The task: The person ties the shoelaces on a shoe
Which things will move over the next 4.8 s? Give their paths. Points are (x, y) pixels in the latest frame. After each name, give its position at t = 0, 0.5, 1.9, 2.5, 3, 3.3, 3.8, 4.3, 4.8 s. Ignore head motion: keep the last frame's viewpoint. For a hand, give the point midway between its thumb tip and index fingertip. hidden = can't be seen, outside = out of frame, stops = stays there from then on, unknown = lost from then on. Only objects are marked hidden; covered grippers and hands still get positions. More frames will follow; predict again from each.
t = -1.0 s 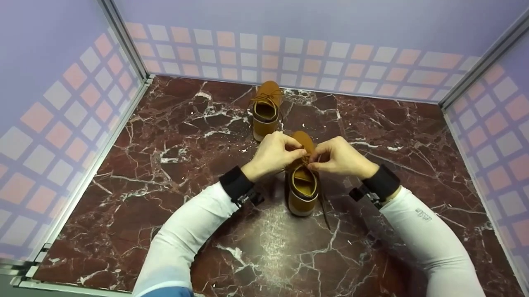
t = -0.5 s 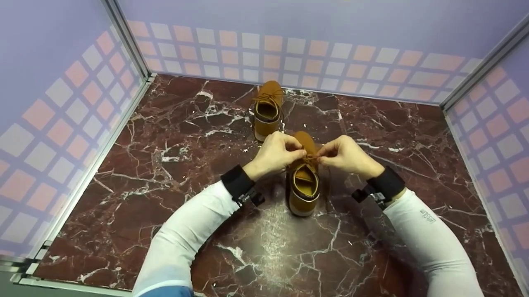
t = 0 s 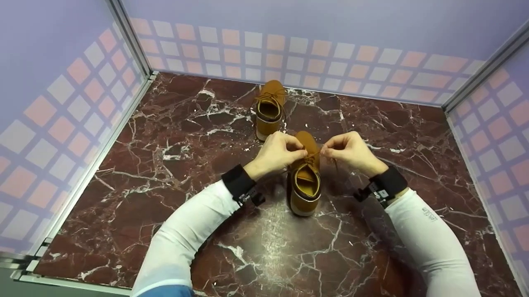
left hand: (302, 148) (305, 148) (307, 150) (306, 151) (307, 151) (307, 151) (302, 148) (292, 155) (285, 158)
right hand: (319, 150) (307, 154) (311, 149) (312, 148) (312, 148) (309, 151) (315, 149) (320, 153) (323, 158)

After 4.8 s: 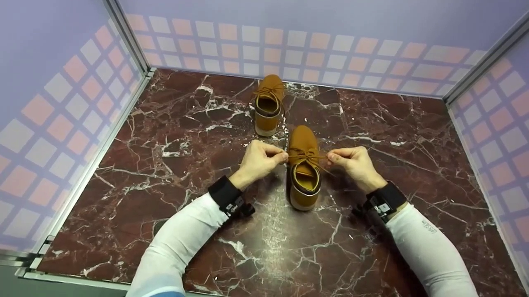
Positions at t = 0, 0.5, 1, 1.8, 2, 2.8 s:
tan suede shoe: (304, 169) (304, 169) (304, 169) (307, 137) (306, 127) (306, 109)
brown shoelace: (307, 157) (305, 156) (307, 103) stops
left hand: (284, 153) (280, 152) (283, 149) (288, 115) (288, 107) (292, 98)
right hand: (323, 153) (325, 156) (330, 157) (318, 127) (315, 116) (314, 103)

